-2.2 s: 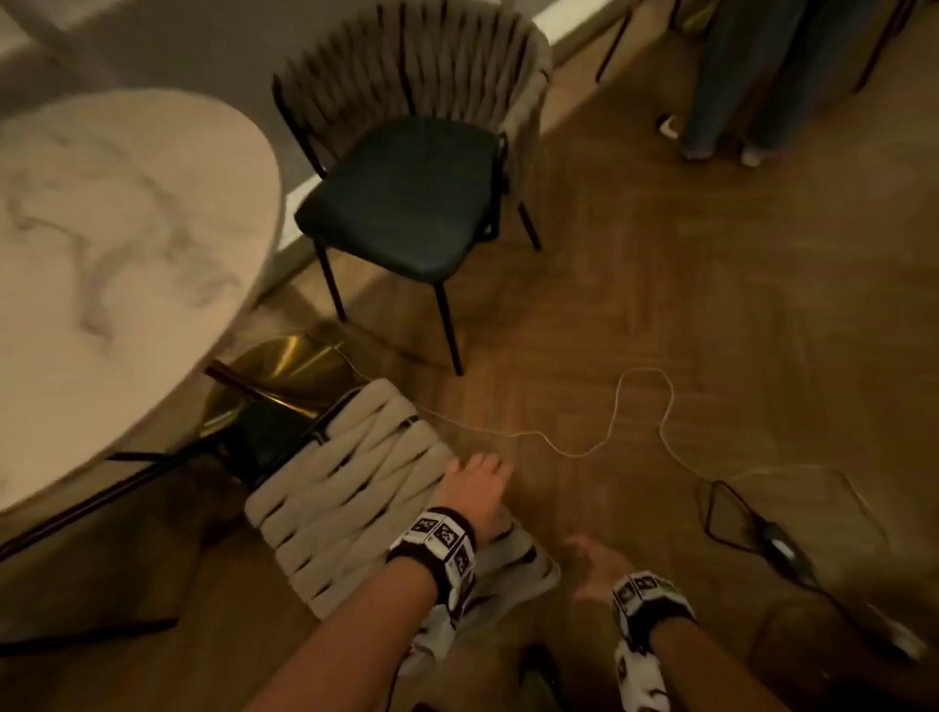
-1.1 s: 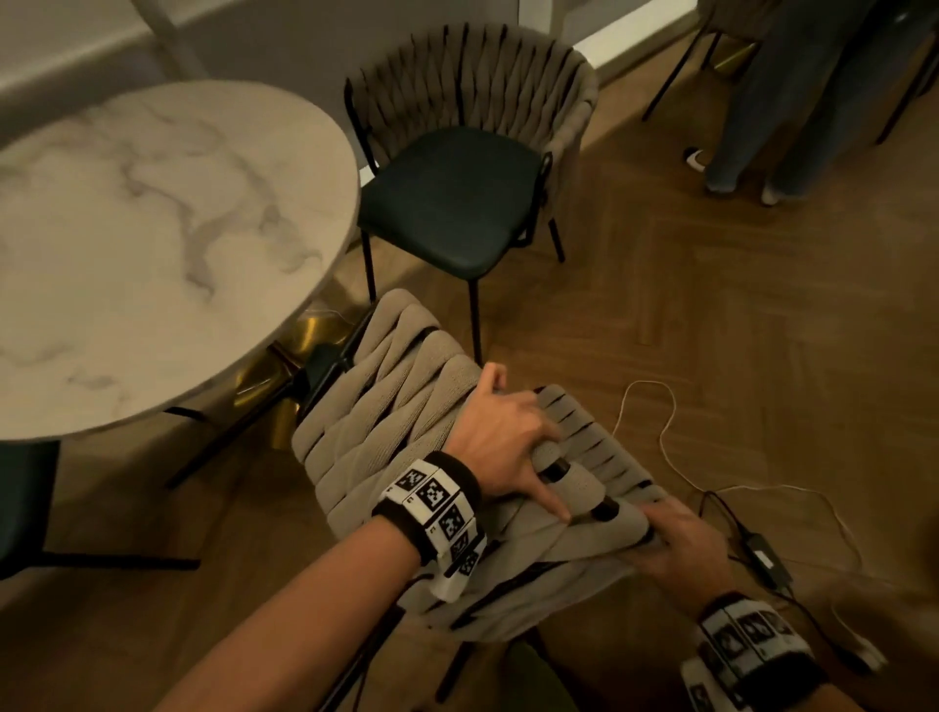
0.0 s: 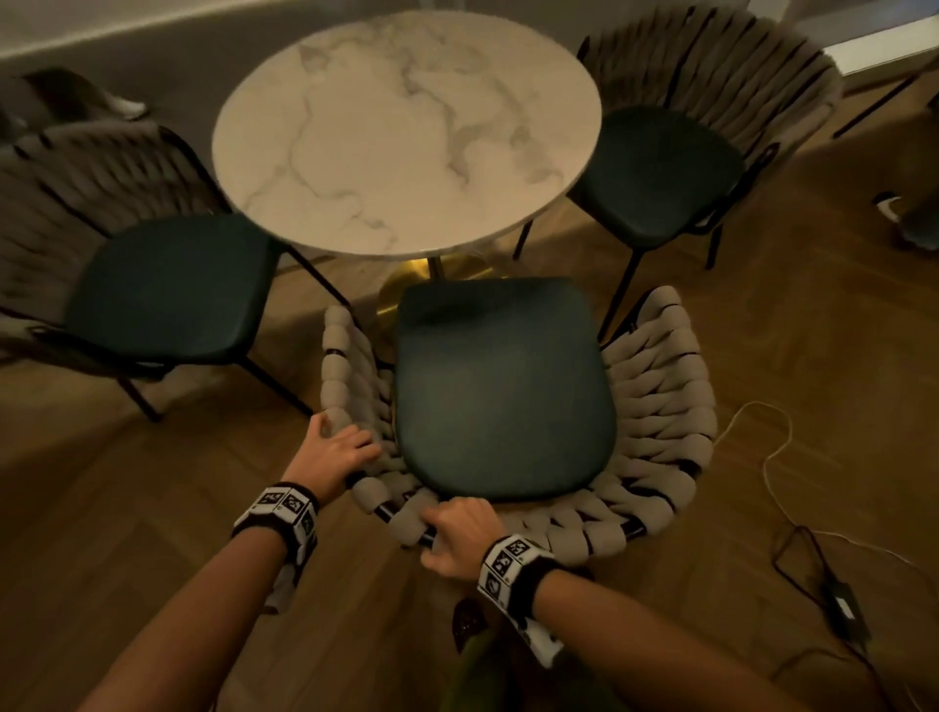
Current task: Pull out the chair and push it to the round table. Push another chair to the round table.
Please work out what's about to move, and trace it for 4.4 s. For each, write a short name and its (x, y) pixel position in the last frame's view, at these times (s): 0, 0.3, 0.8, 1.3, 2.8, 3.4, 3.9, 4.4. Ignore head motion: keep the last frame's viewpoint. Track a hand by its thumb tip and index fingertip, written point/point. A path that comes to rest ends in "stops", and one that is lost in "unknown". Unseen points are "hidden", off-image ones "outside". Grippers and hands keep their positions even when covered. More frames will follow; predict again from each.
woven grey chair with green seat: (509, 418) (493, 426) (492, 424) (482, 384) stops
woven grey chair with green seat: (139, 279) (139, 279) (139, 279) (139, 279) (139, 279) (137, 281) (170, 256) (179, 250)
left hand: (330, 505)/(362, 475) (332, 515)/(348, 476) (355, 490)/(301, 460) (360, 449)/(306, 425) outside outside outside outside
right hand: (426, 551)/(435, 531) (399, 567)/(414, 536) (647, 445)/(694, 409) (627, 378)/(665, 339) (111, 340)/(114, 321) (20, 339)/outside (98, 292)/(88, 279) (126, 283)/(117, 278)

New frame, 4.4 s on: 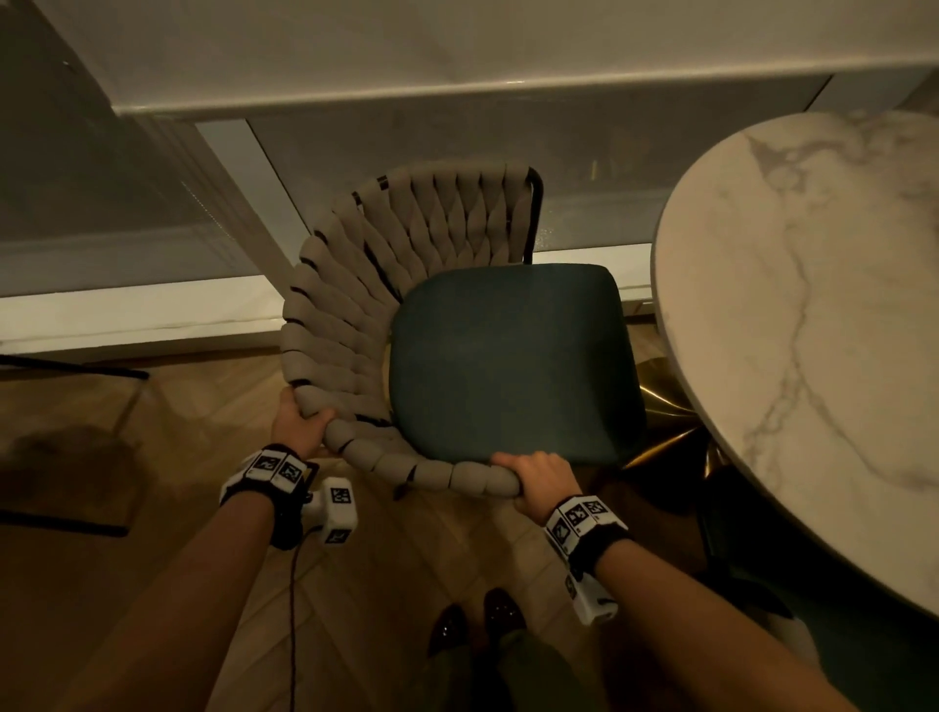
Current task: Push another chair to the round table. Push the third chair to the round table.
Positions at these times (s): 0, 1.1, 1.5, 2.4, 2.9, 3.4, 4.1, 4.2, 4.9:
woven grey chair with green seat: (472, 352) (554, 433) stops
left hand: (336, 408)/(306, 385) (373, 537)/(340, 497) unknown
right hand: (509, 489)/(489, 469) (580, 658)/(564, 571) unknown

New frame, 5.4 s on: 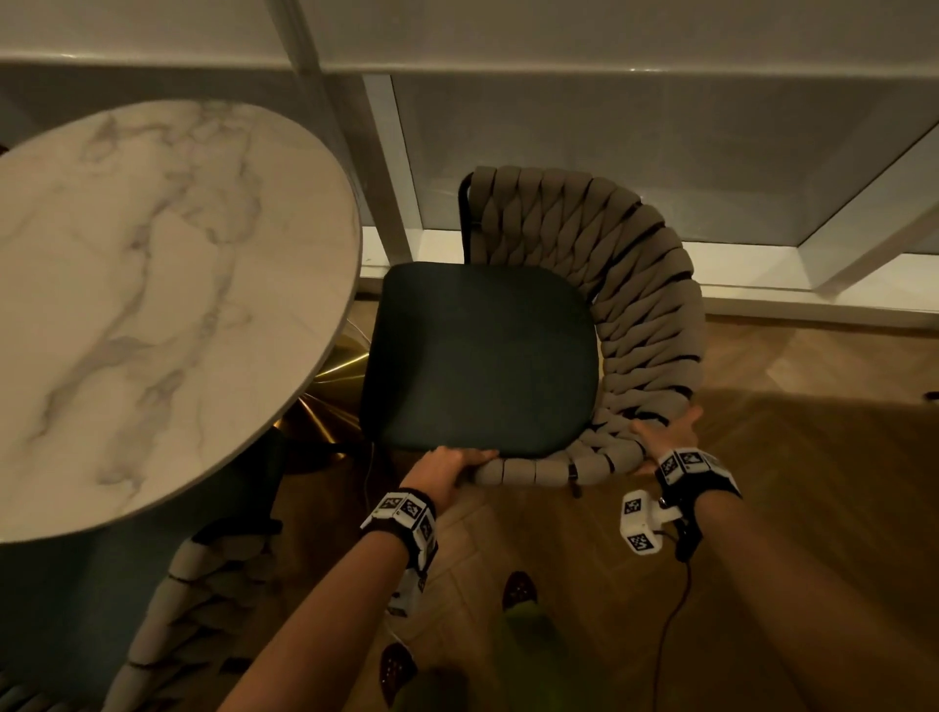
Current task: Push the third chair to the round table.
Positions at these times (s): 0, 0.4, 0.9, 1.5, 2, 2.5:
woven grey chair with green seat: (95, 617) (95, 617) (95, 617) outside outside outside
woven grey chair with green seat: (525, 345) (492, 365) stops
left hand: (468, 478)/(496, 449) (379, 581)/(392, 526) outside outside outside outside
right hand: (634, 429)/(691, 399) (614, 477)/(656, 467) outside/(281, 665) outside/(151, 697) outside outside

